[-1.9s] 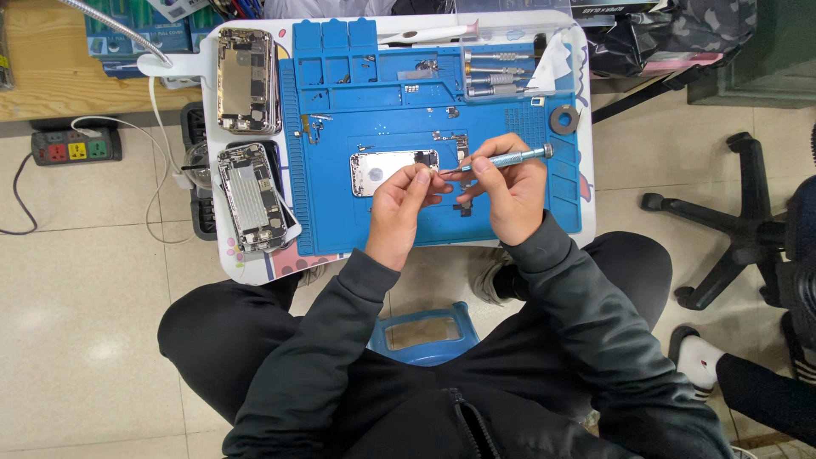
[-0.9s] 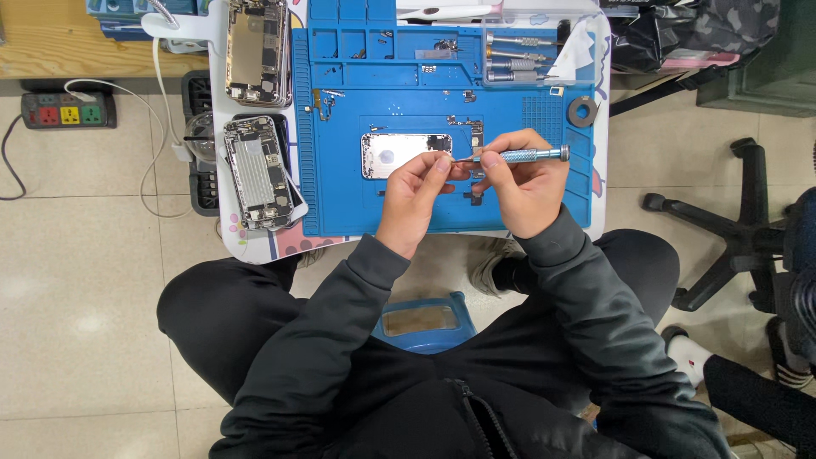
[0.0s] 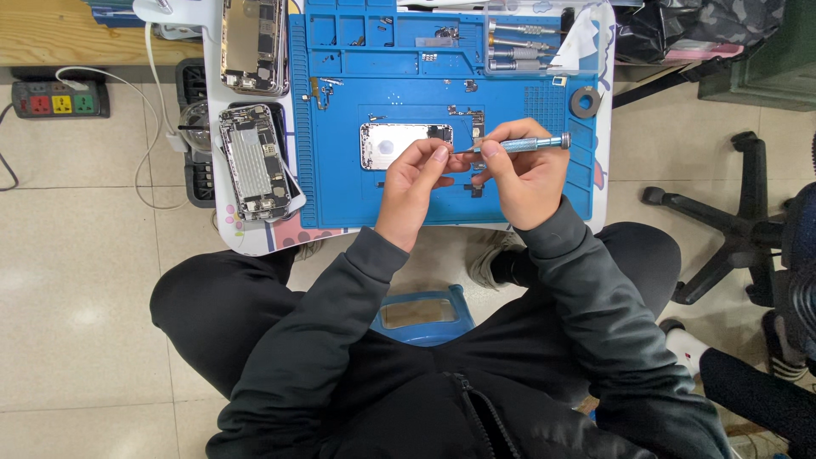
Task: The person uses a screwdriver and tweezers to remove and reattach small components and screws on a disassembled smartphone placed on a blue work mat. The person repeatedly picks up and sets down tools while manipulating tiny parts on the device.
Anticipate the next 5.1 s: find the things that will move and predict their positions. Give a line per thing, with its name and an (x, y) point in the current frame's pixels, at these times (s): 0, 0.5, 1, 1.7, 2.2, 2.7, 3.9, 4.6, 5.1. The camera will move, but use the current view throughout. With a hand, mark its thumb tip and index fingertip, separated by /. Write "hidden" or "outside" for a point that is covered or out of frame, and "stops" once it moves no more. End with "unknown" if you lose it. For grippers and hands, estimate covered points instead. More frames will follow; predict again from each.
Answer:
light blue precision screwdriver: (520, 145) (519, 145) (525, 136) (485, 121) (476, 124) (472, 126) (470, 125) (463, 126) hidden
left hand: (443, 152)/(453, 150) (446, 153)/(455, 154) (434, 145)/(448, 145) (458, 186)/(442, 147) stops
right hand: (486, 143)/(486, 143) (486, 141)/(485, 143) (493, 132)/(490, 137) (459, 123)/(465, 127) (452, 127)/(457, 134) (449, 129)/(455, 133) (446, 129)/(454, 123) (451, 117)/(450, 116) (451, 117)/(447, 117)

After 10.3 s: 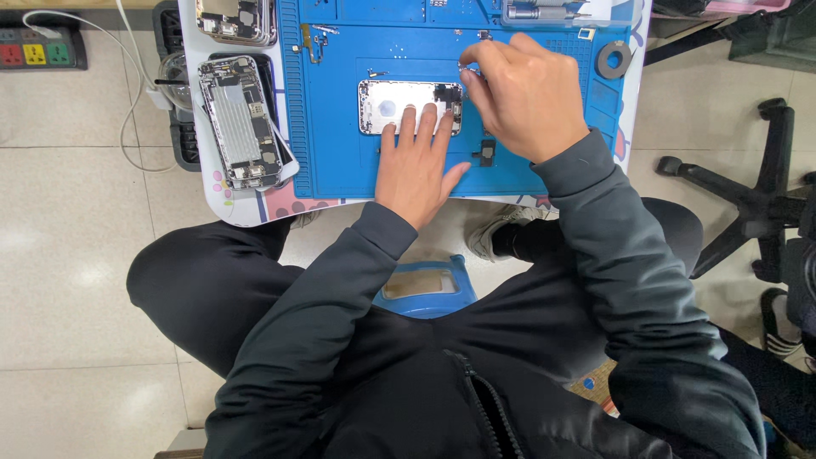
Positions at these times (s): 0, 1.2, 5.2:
light blue precision screwdriver: (473, 70) (572, 116) (582, 112)
right hand: (464, 69)/(470, 63) (569, 102)/(590, 77) (619, 103)/(584, 101)

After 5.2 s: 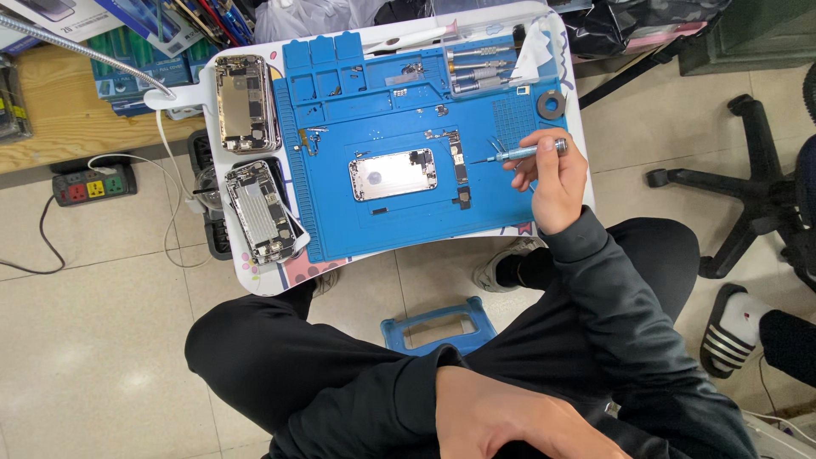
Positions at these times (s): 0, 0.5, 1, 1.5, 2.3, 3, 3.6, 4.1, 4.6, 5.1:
light blue precision screwdriver: (523, 153) (527, 146) (536, 150) (534, 153) (520, 157) (522, 165) (514, 179) (502, 183) (493, 191) (492, 189)
right hand: (546, 141)/(523, 144) (560, 136)/(525, 140) (522, 146)/(527, 146) (530, 142)/(524, 148) (516, 150)/(505, 157) (496, 162)/(497, 164) (489, 174)/(488, 177) (475, 179)/(477, 183) (463, 189)/(470, 189) (464, 189)/(471, 189)

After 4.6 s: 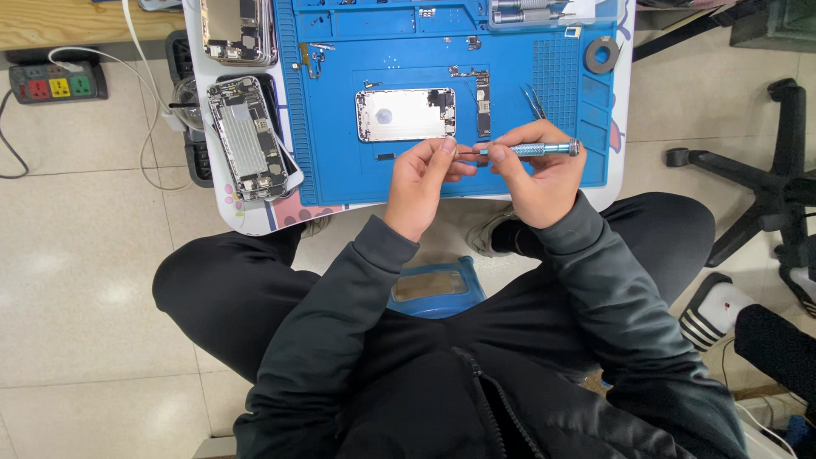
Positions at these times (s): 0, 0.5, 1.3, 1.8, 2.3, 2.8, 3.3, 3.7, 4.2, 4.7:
light blue precision screwdriver: (527, 150) (525, 148) (527, 146) (524, 145) (531, 142) (517, 103) (487, 103) (486, 105) stops
left hand: (450, 144)/(466, 154) (452, 145)/(467, 158) (447, 143)/(465, 151) (450, 145)/(465, 151) (448, 141)/(463, 150) (452, 148)/(440, 119) stops
right hand: (492, 144)/(500, 145) (492, 144)/(500, 145) (492, 141)/(499, 142) (491, 141)/(498, 142) (498, 136)/(503, 139) (492, 94)/(493, 100) (461, 98)/(470, 107) (458, 101)/(468, 109) stops

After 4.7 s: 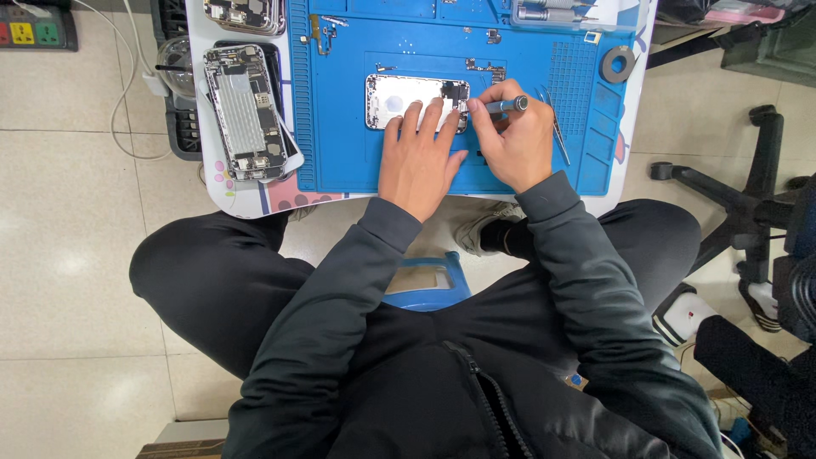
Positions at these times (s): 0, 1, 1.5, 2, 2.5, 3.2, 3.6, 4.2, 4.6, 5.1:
light blue precision screwdriver: (498, 106) (487, 97) (477, 89) (476, 89) (476, 89) hidden hidden hidden hidden hidden
right hand: (472, 100)/(481, 106) (462, 98)/(480, 77) (468, 87)/(468, 80) (472, 86)/(472, 82) (479, 86)/(473, 82) (472, 84)/(469, 79) (474, 83)/(465, 76) (473, 84)/(471, 77) stops

